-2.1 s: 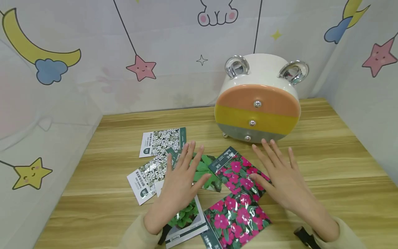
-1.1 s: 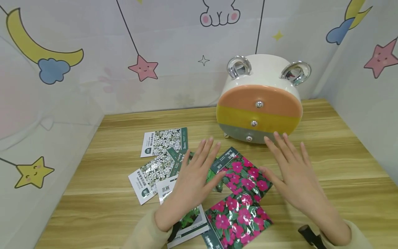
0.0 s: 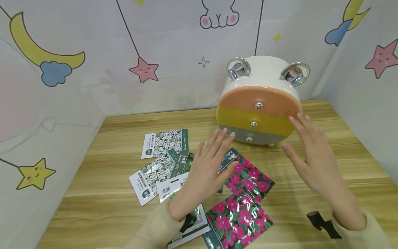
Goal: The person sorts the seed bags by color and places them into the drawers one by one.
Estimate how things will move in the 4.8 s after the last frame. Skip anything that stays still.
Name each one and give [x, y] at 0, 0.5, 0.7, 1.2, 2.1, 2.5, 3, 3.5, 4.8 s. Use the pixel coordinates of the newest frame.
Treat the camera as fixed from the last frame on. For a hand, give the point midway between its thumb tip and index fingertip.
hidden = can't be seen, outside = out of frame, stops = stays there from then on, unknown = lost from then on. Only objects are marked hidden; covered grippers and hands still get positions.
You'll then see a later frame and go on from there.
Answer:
left hand: [231, 148] [236, 143] [239, 140] [241, 128] [246, 114] [250, 111] [256, 109] [256, 107] [256, 106]
right hand: [280, 131] [292, 118] [293, 114] [296, 104] [298, 87] [291, 82] stops

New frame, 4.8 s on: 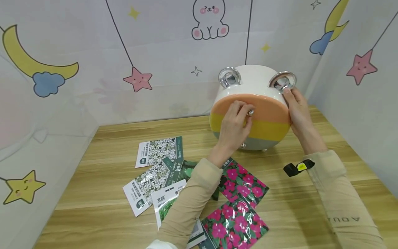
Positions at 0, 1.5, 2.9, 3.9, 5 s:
orange drawer with silver knob: [254, 108] [254, 116] [252, 122] [251, 127] [252, 131]
left hand: [247, 112] [247, 122] [246, 135] [245, 146] [245, 152]

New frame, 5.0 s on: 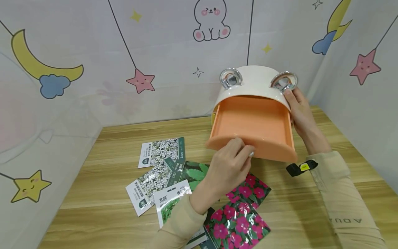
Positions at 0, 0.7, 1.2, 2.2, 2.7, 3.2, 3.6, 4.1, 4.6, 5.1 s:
left hand: [246, 153] [246, 155] [247, 160] [238, 173] [237, 190] [236, 204] [233, 222] [234, 237] [228, 233] [227, 233]
right hand: [278, 88] [279, 88] [280, 87] [288, 109] [295, 128] [289, 150] [276, 169] [257, 193] [245, 218] [238, 227]

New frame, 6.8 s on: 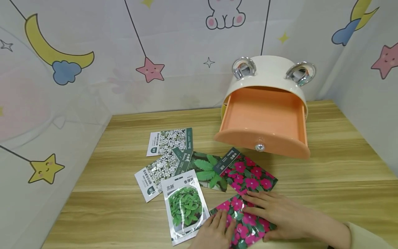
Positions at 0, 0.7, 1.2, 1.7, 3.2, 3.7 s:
pink flower seed bag: [240, 222] [241, 221] [242, 219] [244, 216] [256, 213] [260, 201]
left hand: [234, 231] [236, 234] [240, 237] [240, 231] [235, 218] [231, 201]
right hand: [246, 223] [252, 225] [257, 222] [267, 211] [282, 235] [291, 231]

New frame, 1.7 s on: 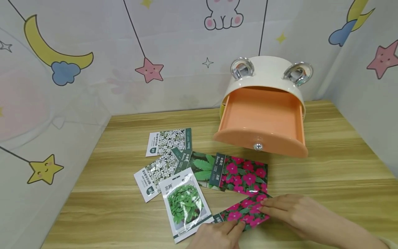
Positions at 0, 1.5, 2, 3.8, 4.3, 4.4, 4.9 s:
pink flower seed bag: [243, 214] [255, 210] [257, 198] [268, 149] [272, 146] [272, 143] [271, 130]
left hand: [239, 230] [234, 216] [230, 199] [228, 148] [232, 144] [230, 143] [229, 131]
right hand: [265, 210] [281, 233] [289, 229] unknown

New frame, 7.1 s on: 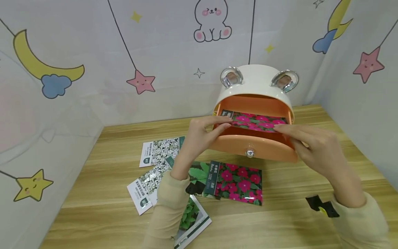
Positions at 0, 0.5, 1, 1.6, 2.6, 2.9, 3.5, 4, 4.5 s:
left hand: [226, 124] [227, 123] [226, 122] [224, 120] [222, 131] [222, 137] [220, 153] [221, 165] [223, 177]
right hand: [277, 132] [273, 131] [272, 131] [275, 129] [281, 134] [276, 140] [270, 152] [262, 166] [253, 184]

